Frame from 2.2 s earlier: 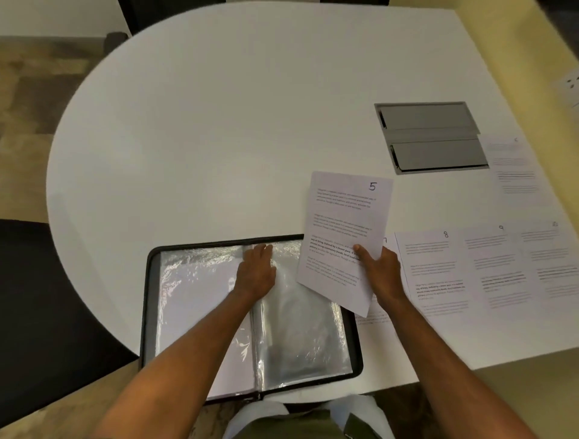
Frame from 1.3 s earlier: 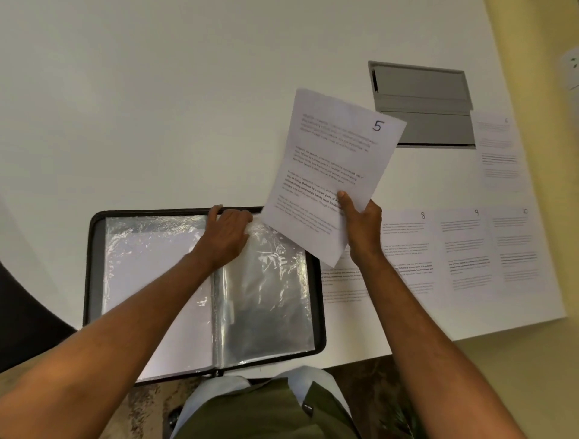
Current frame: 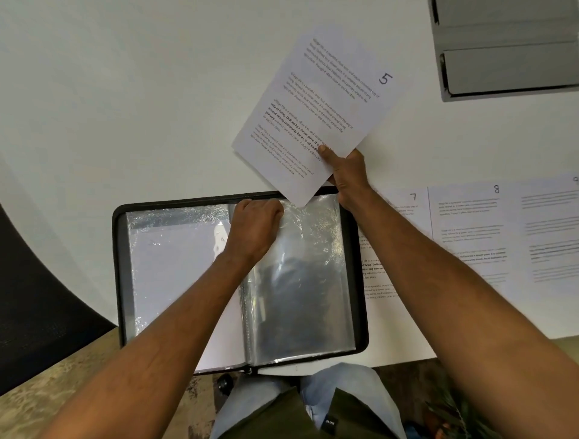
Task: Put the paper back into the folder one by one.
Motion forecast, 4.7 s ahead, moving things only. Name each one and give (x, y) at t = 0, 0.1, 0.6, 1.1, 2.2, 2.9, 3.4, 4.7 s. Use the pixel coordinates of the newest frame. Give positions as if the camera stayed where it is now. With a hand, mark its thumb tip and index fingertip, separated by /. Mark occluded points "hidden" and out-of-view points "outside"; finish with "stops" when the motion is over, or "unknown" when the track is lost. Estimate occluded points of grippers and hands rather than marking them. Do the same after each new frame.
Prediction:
printed sheet numbered 5: (317, 113) (313, 118) (295, 140) (297, 143) (285, 180) (285, 204) (285, 217) (291, 270)
left hand: (275, 211)/(277, 218) (276, 209)/(278, 216) (275, 201)/(279, 208) (255, 198)/(261, 204) (236, 179)/(237, 179) (239, 181)/(238, 188) (241, 187)/(236, 193) (255, 205)/(252, 204)
right hand: (318, 150)/(326, 142) (317, 152)/(324, 144) (314, 166)/(314, 153) (316, 168)/(313, 155) (309, 196)/(302, 178) (306, 189)/(309, 185) (305, 173)/(303, 169) (291, 202)/(288, 205)

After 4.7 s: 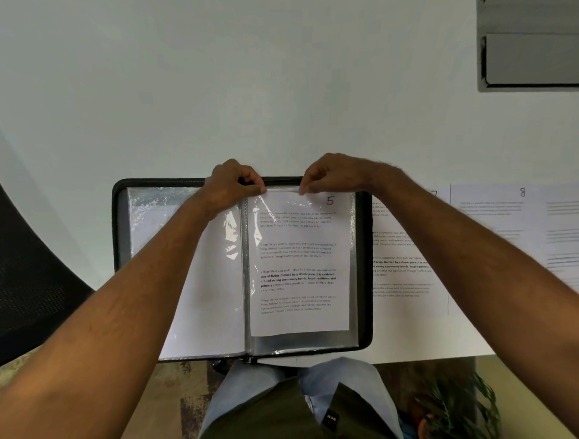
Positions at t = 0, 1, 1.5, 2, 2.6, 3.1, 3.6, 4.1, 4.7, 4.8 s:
printed sheet numbered 5: (299, 262) (300, 280) (297, 288) (239, 291) (182, 298) (193, 289) (207, 282) (185, 278) stops
clear plastic sleeve: (302, 270) (302, 273) (296, 278) (237, 284) (181, 291) (190, 282) (206, 276) (186, 271) stops
left hand: (266, 191)/(263, 189) (265, 206)/(260, 186) (261, 284)/(256, 263) (206, 282)/(223, 285) (135, 296)/(156, 297) (152, 318)/(144, 310) (233, 304)/(212, 262) (438, 239)/(426, 202) outside outside
right hand: (305, 190)/(302, 193) (320, 199)/(324, 182) (326, 287)/(331, 273) (232, 320)/(233, 308) (169, 345)/(179, 320) (219, 326)/(215, 306) (347, 294)/(344, 274) (515, 250)/(515, 232) outside outside

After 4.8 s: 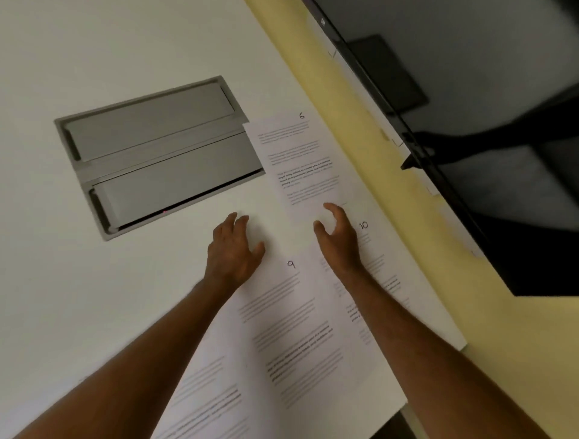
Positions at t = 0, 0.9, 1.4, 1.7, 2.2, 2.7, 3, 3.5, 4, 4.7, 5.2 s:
printed sheet numbered 6: (299, 166) (292, 164) (258, 193) (213, 232) (0, 411) outside outside outside outside outside outside
left hand: (262, 242)/(243, 215) (276, 181)/(270, 178) (225, 224)/(229, 209) (146, 290)/(160, 271) outside outside outside outside outside outside outside
right hand: (317, 223)/(324, 205) (319, 191)/(344, 180) (288, 222)/(310, 211) (249, 247)/(266, 236) outside/(3, 432) outside outside outside outside outside outside

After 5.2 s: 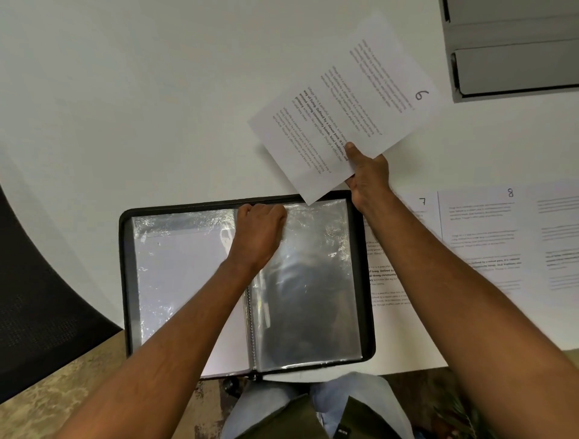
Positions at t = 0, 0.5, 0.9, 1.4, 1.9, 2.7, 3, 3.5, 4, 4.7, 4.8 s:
printed sheet numbered 6: (345, 110) (314, 133) (314, 149) (315, 147) (315, 146) (303, 159) (294, 189) (298, 214) (300, 234) (299, 270) (300, 277)
left hand: (278, 217)/(279, 225) (278, 210)/(279, 219) (277, 208)/(279, 214) (256, 201)/(254, 210) (245, 192)/(247, 185) (252, 195)/(249, 202) (249, 189)/(247, 196) (251, 192)/(246, 202) (254, 200)/(245, 208) (257, 206)/(259, 205) (263, 210)/(261, 209)
right hand: (342, 148)/(351, 142) (327, 166)/(330, 156) (326, 176)/(326, 163) (329, 173)/(327, 160) (329, 171)/(327, 158) (325, 177)/(320, 163) (319, 203)/(314, 184) (319, 191)/(315, 180) (315, 171)/(307, 159) (309, 204)/(301, 203) (309, 209)/(302, 209)

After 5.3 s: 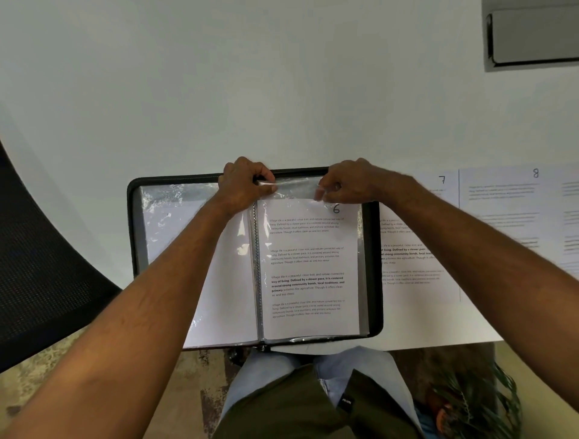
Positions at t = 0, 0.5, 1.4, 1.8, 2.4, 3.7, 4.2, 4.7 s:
printed sheet numbered 6: (311, 269) (311, 263) (282, 271) (211, 278) (210, 273) (196, 266) stops
clear plastic sleeve: (313, 259) (312, 253) (281, 262) (209, 270) (208, 264) (195, 259) stops
left hand: (278, 190)/(274, 181) (271, 216)/(262, 176) (247, 281)/(261, 281) (169, 290)/(196, 289) (162, 309)/(169, 317) (376, 250)/(375, 222) (390, 241)/(392, 209) (392, 242)/(391, 208)
right hand: (323, 198)/(316, 198) (339, 208)/(356, 173) (272, 304)/(268, 299) (190, 325)/(194, 312) (210, 327)/(202, 319) (456, 244)/(458, 226) (436, 217)/(459, 168) (428, 219)/(450, 172)

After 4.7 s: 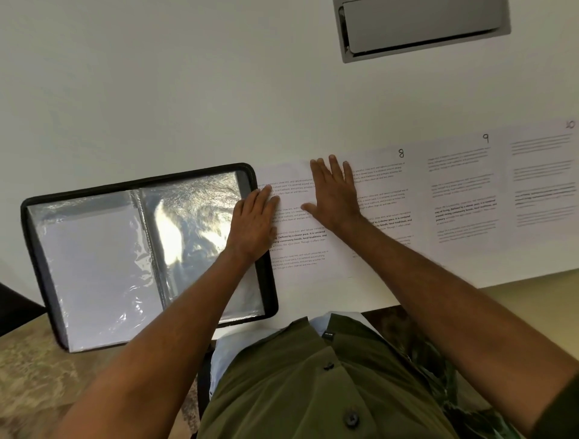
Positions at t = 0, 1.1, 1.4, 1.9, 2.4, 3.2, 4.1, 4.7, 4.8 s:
printed sheet numbered 7: (297, 223) (310, 219) (315, 216) (248, 235) (224, 220) (229, 150) (243, 96) (217, 90) (212, 93)
left hand: (274, 231)/(271, 199) (290, 229)/(275, 205) (270, 229)/(270, 224) (195, 256)/(204, 252) (148, 229)/(155, 231) (160, 208)/(164, 205) (175, 197)/(173, 182) (169, 187)/(173, 194) (169, 186)/(173, 193)
right hand: (303, 206)/(316, 161) (341, 214)/(342, 215) (351, 217)/(351, 211) (269, 249)/(274, 235) (240, 238)/(249, 225) (245, 171)/(251, 161) (241, 130)/(255, 129) (222, 128)/(237, 122) (219, 131)/(233, 124)

